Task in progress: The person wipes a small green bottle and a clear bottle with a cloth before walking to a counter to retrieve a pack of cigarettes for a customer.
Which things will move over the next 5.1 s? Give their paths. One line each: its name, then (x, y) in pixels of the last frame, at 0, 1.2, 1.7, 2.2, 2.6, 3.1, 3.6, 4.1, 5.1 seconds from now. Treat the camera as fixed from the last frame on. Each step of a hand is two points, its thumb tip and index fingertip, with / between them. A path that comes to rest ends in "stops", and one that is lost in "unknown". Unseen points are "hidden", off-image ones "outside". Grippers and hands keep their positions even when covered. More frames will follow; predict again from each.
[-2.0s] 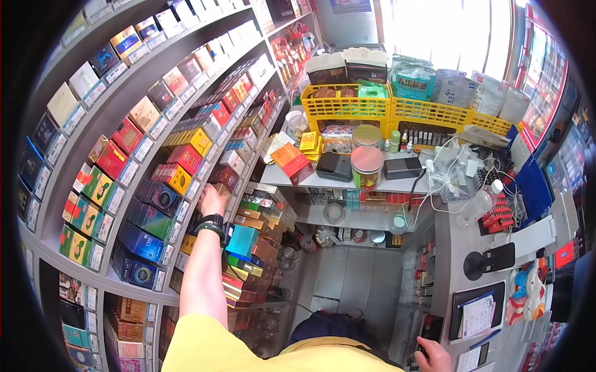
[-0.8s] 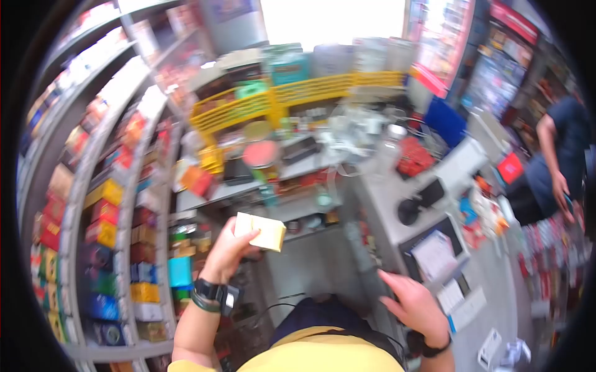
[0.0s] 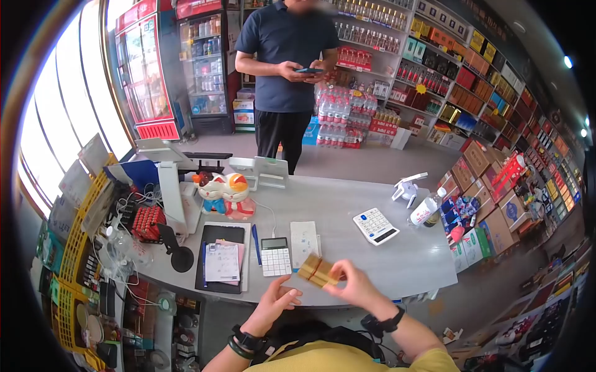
gold cigarette packs: (319, 272) hidden (322, 187) stops
white calculator with blue keys: (375, 226) (375, 226) (375, 226) (375, 226) (375, 226) (375, 226) (375, 226) (375, 226) (386, 245)

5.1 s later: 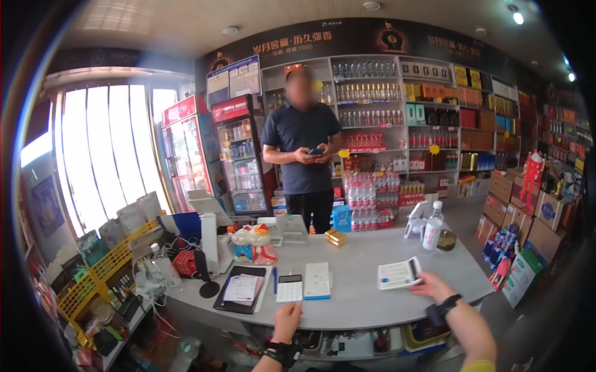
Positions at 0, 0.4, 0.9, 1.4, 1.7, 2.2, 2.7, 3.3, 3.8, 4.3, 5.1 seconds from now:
white calculator with blue keys: (399, 273) (447, 275) (447, 273) (448, 270) stops
right hand: (418, 273)/(414, 275) (464, 261)/(464, 264) (442, 288)/(464, 267) (434, 285)/(458, 265) (449, 286)/(470, 264) (448, 287)/(467, 261) (446, 290)/(466, 267) stops

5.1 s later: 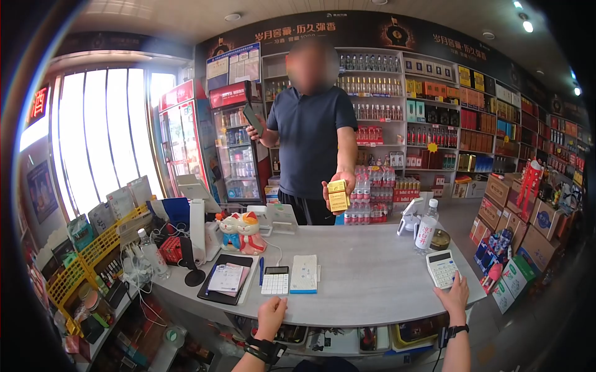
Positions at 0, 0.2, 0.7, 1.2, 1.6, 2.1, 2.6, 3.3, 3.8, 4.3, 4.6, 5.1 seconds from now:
left hand: (286, 300)/(283, 309) (286, 300)/(283, 309) (285, 301)/(283, 310) (285, 300)/(283, 309) (285, 299)/(284, 308) (286, 301)/(284, 308) (301, 300)/(300, 313) (410, 293)/(407, 304) (409, 299)/(407, 307) (429, 294)/(429, 303) (496, 274)/(496, 280) (529, 252)/(529, 256)
right hand: (437, 292)/(459, 272) (436, 292)/(459, 272) (436, 292)/(459, 273) (437, 291)/(459, 273) (436, 291)/(458, 273) (436, 291)/(458, 273) (436, 287)/(457, 271) (477, 274)/(470, 269) (477, 276)/(466, 275) (481, 271)/(471, 272) (521, 261)/(512, 264) (550, 244)/(546, 246)

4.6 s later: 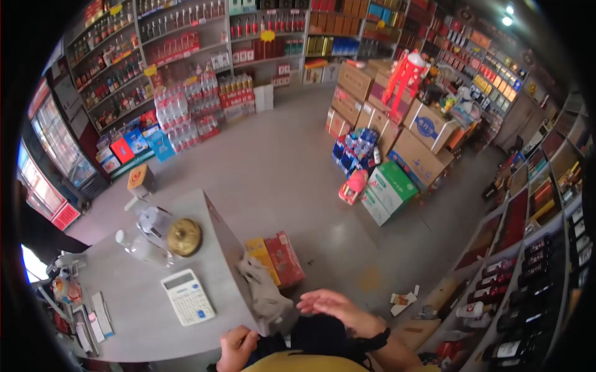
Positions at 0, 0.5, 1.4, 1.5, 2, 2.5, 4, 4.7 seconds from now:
left hand: (255, 329)/(254, 340) (352, 270)/(349, 278) (355, 47)/(341, 35) (348, 48)/(341, 29) (309, 18)/(298, 7) (218, 20)/(210, 27) (128, 148)/(128, 150) (113, 132)/(113, 133)
right hand: (318, 303)/(304, 297) (422, 225)/(413, 224) (358, 121)/(353, 127) (348, 114)/(343, 119) (296, 87)/(292, 90) (240, 83)/(238, 89) (159, 139)/(160, 142) (123, 124)/(122, 127)

